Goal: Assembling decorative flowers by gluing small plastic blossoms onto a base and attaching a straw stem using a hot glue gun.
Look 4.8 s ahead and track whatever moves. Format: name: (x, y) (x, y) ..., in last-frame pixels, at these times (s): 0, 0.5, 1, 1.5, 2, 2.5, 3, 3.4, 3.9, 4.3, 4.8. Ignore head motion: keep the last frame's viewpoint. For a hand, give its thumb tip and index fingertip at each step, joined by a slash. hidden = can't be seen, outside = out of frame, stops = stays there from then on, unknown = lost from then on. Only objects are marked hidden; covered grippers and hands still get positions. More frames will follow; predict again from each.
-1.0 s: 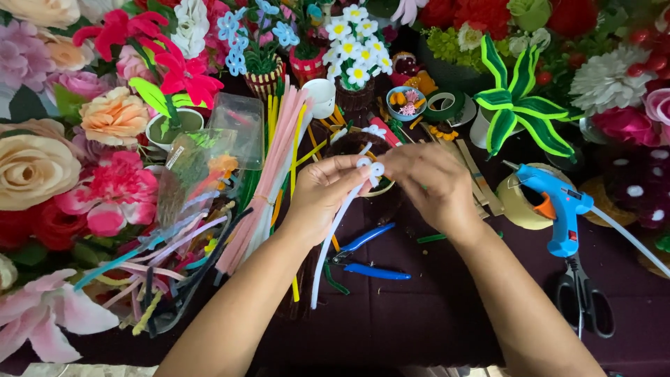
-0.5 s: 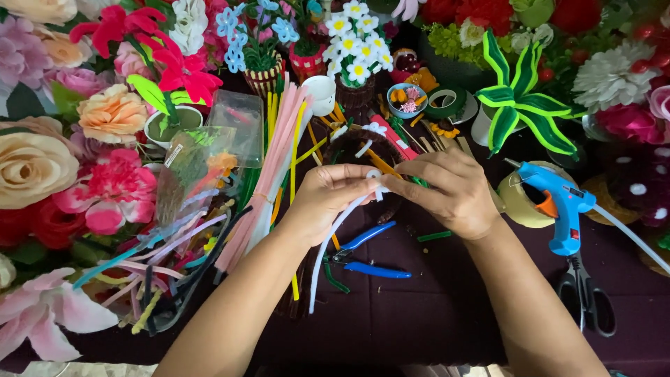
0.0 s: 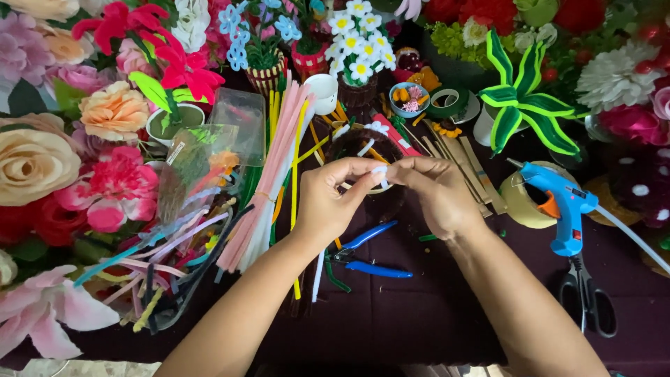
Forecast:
white pipe cleaner with looped petals: (379, 175) (372, 168) (374, 212) (375, 202) (389, 196) (371, 199) (369, 199) (367, 202) (375, 198) stops
left hand: (382, 175)/(383, 160) (380, 169)/(382, 156) (380, 183)/(384, 179) (366, 162)/(374, 155) (354, 152)/(358, 147) (370, 163)/(371, 157) (378, 173)/(371, 161) (377, 166)/(375, 158) (386, 178)/(383, 171) (378, 173)/(379, 172) (381, 180)/(382, 172)
right hand: (392, 174)/(387, 174) (378, 172)/(376, 177) (379, 190)/(374, 187) (368, 183)/(357, 204) (378, 173)/(367, 171) (373, 177)/(379, 154) (377, 180)/(381, 161) (368, 185)/(375, 160) (385, 161)/(384, 164) (384, 167)/(383, 171) (387, 163)/(385, 172)

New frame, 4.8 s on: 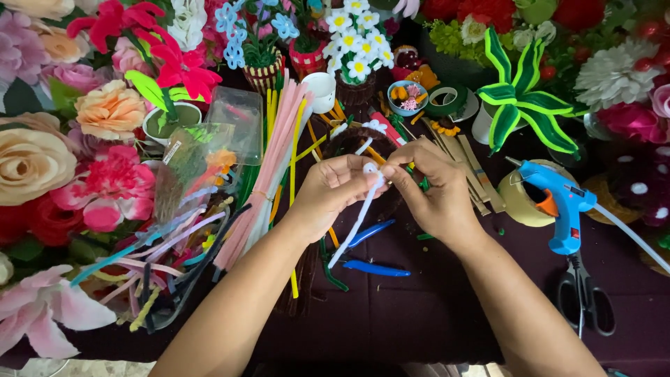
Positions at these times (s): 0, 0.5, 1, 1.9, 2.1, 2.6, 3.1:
white pipe cleaner with looped petals: (370, 196) (367, 193) (364, 198) (368, 201) (358, 191) (365, 173) (383, 201)
left hand: (378, 178)/(379, 170) (376, 172)/(376, 164) (373, 182)/(377, 174) (385, 192)/(386, 180) (368, 171)/(371, 156) (360, 158)/(361, 141) (370, 176)/(375, 167)
right hand: (384, 161)/(382, 170) (398, 152)/(391, 142) (389, 170)/(385, 169) (389, 185)/(390, 191) (390, 168)/(387, 172) (369, 184)/(364, 189) (385, 167)/(378, 152)

